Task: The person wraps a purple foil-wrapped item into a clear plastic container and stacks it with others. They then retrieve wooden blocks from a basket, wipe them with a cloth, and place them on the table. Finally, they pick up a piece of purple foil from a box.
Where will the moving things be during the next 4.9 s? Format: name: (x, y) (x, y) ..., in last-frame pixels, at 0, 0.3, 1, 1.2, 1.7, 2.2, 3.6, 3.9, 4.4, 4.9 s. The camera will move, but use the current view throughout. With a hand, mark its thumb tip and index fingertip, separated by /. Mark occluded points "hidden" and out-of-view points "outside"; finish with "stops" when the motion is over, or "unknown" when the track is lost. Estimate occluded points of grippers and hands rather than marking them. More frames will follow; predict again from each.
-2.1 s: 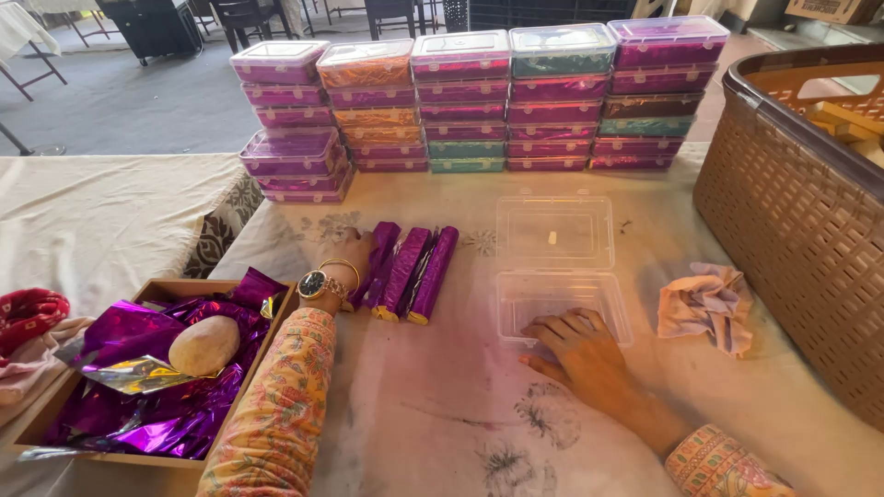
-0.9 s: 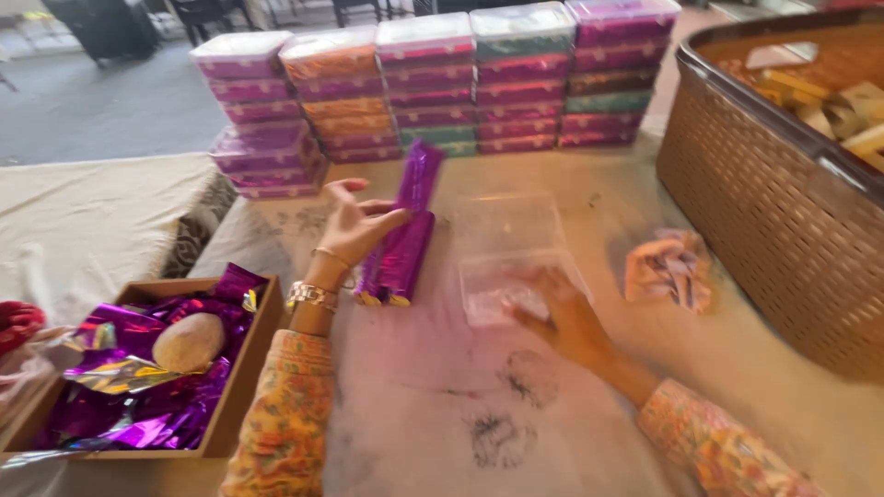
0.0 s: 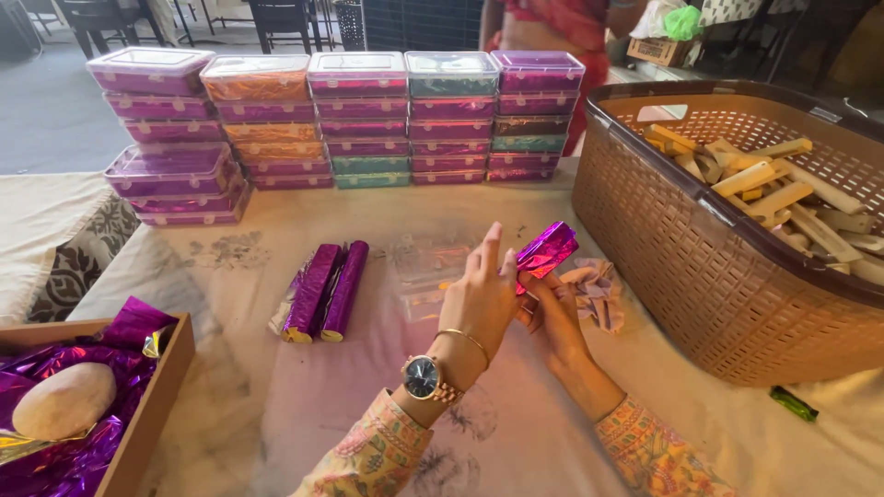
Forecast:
purple foil-wrapped roll: (536, 260) (529, 264) (465, 261) (460, 269) (459, 306) (465, 330) (455, 325) (454, 317) stops
left hand: (525, 302)/(511, 247) (517, 295)/(519, 241) (462, 260)/(465, 243) (456, 266)/(460, 254) (465, 297)/(467, 291) (467, 323)/(469, 317) (426, 358)/(422, 326) (417, 328)/(421, 311) (348, 255)/(333, 234) (326, 287)/(287, 279)
right hand: (528, 275)/(523, 268) (539, 270)/(529, 263) (494, 272)/(520, 212) (477, 272)/(474, 221) (498, 301)/(496, 293) (500, 320)/(499, 313) (491, 339)/(466, 314) (486, 328)/(464, 307) (469, 302)/(462, 273) (466, 291)/(460, 267)

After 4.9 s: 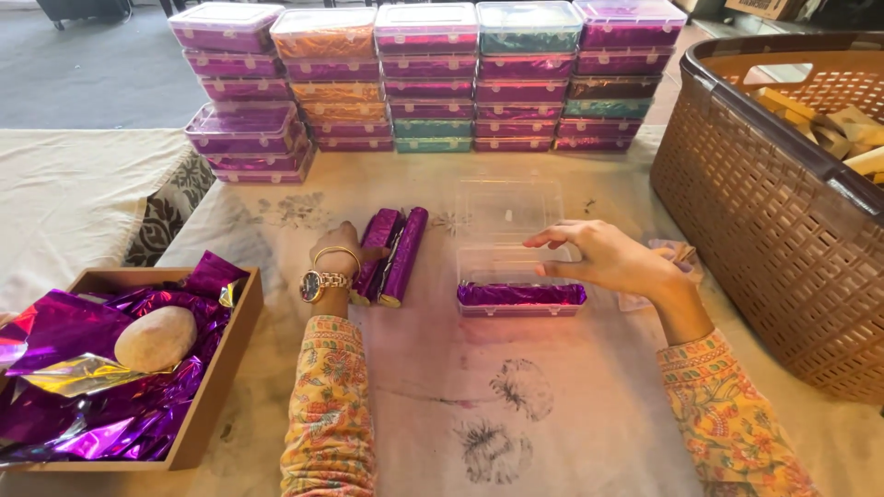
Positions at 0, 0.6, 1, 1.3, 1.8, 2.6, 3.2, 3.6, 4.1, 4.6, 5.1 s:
purple foil-wrapped roll: (374, 253) (378, 247) (383, 246) (382, 246) (464, 217) (525, 274) (525, 276) (527, 277) (520, 279) stops
left hand: (389, 254)/(353, 244) (383, 250)/(360, 244) (379, 243)/(365, 240) (384, 259)/(369, 244) (463, 228)/(457, 206) (517, 268)/(522, 258) (517, 271)/(518, 268) (519, 273)/(518, 271) (436, 207)/(425, 186) (416, 257)/(390, 238) (420, 251)/(397, 245)
right hand: (538, 270)/(532, 244) (541, 271)/(533, 245) (542, 272)/(534, 246) (542, 270)/(536, 245) (557, 241)/(552, 207) (558, 270)/(553, 251) (562, 275)/(553, 262) (556, 275)/(553, 265) (561, 254)/(555, 237) (552, 254)/(548, 238) (553, 254)/(550, 238)

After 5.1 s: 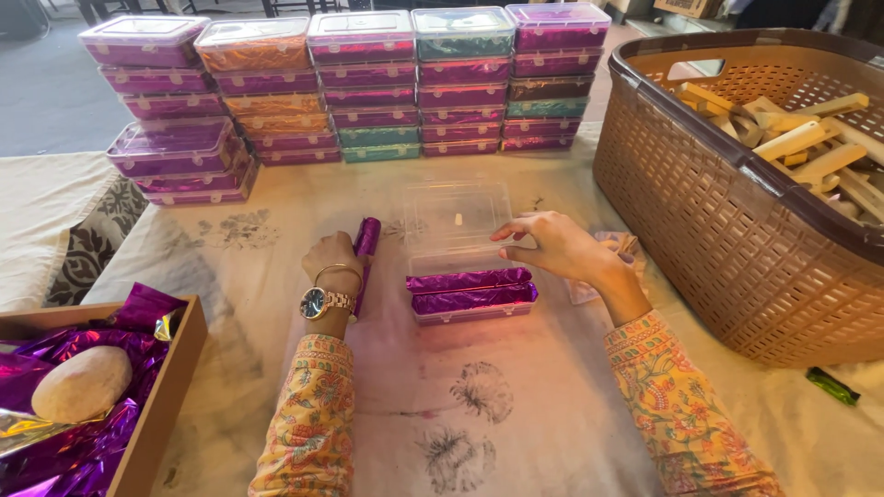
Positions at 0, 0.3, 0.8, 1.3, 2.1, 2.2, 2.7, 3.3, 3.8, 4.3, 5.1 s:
clear plastic container with hinged lid: (466, 260) (466, 260) (466, 260) (466, 260) (466, 260) (466, 260) (466, 260) (466, 260) (473, 255) (477, 288) (477, 280)
purple foil-wrapped roll: (362, 260) (353, 232) (464, 250) (468, 261) (478, 258) (476, 258) (473, 265) (471, 266) (471, 266) hidden hidden
left hand: (373, 261)/(349, 257) (358, 235)/(345, 229) (461, 249)/(472, 236) (465, 269)/(465, 249) (453, 274)/(457, 252) (451, 271)/(454, 251) (442, 272)/(444, 261) (413, 223)/(417, 222) (397, 208)/(418, 223) (433, 267)/(432, 249) (437, 275)/(453, 257)
right hand: (501, 253)/(497, 238) (500, 253)/(496, 237) (502, 261)/(488, 230) (503, 267)/(497, 247) (514, 265)/(505, 245) (513, 266)/(504, 246) (516, 265)/(509, 253) (530, 226)/(530, 213) (548, 197)/(529, 203) (523, 256)/(518, 248) (521, 269)/(502, 253)

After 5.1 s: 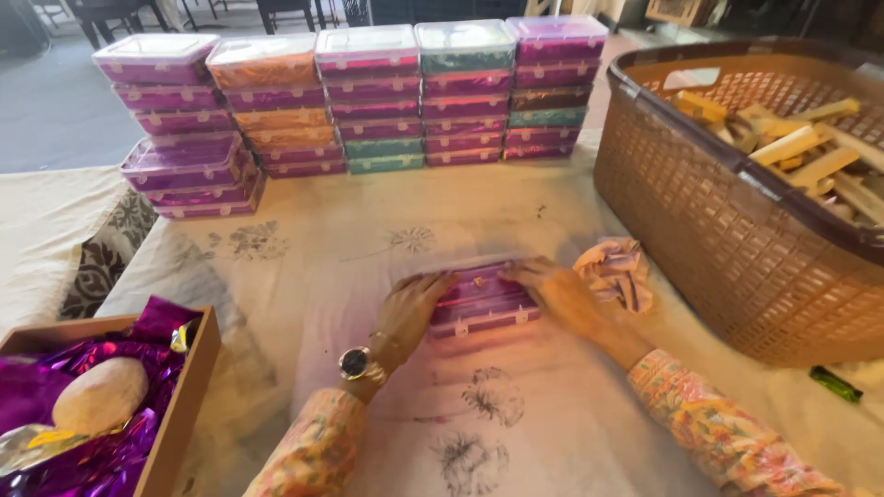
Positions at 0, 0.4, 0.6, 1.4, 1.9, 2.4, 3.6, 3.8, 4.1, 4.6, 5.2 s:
left hand: (439, 295)/(455, 277) (459, 349)/(460, 296) (449, 325)/(460, 287) (463, 315)/(443, 268) (464, 316)/(445, 270) (473, 317)/(457, 273) (472, 319)/(437, 257) (464, 323)/(451, 274) (462, 325)/(452, 281) (456, 318)/(447, 281) (460, 314)/(445, 277)
right hand: (523, 288)/(504, 272) (500, 343)/(492, 289) (498, 329)/(493, 278) (496, 304)/(485, 255) (496, 305)/(486, 259) (483, 311)/(487, 254) (470, 317)/(469, 271) (469, 316)/(471, 270) (468, 319)/(474, 268) (462, 321)/(450, 266) (454, 310)/(440, 275)

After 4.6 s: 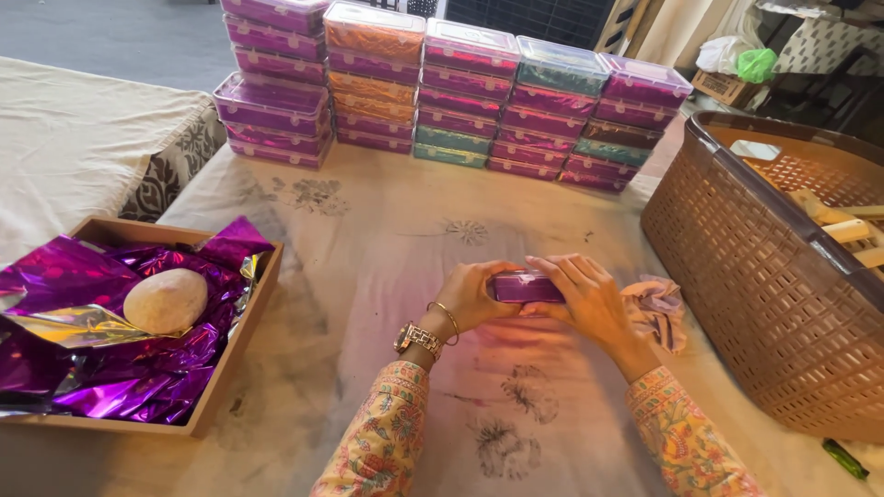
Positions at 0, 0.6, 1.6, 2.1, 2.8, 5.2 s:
clear plastic container with hinged lid: (539, 287) (548, 283) (558, 284) (560, 285) (572, 292) (280, 63)
left hand: (522, 306)/(518, 270) (528, 304)/(515, 266) (524, 305)/(513, 264) (524, 303)/(516, 263) (528, 317)/(534, 246) (307, 108)/(260, 56)
right hand: (528, 311)/(532, 256) (525, 298)/(523, 262) (526, 296)/(526, 265) (526, 296)/(528, 267) (524, 312)/(534, 292) unknown

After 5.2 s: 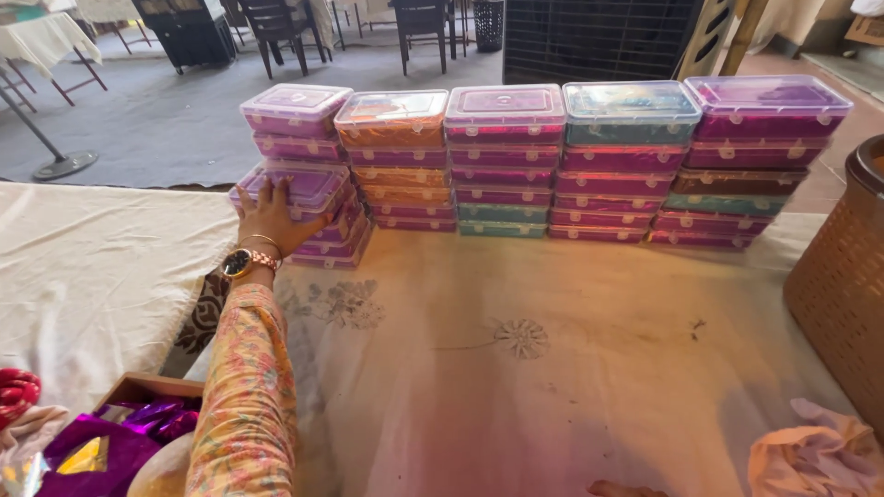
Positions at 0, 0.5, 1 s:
left hand: (330, 222)/(282, 176) (336, 222)/(282, 178) (416, 245)/(411, 196)

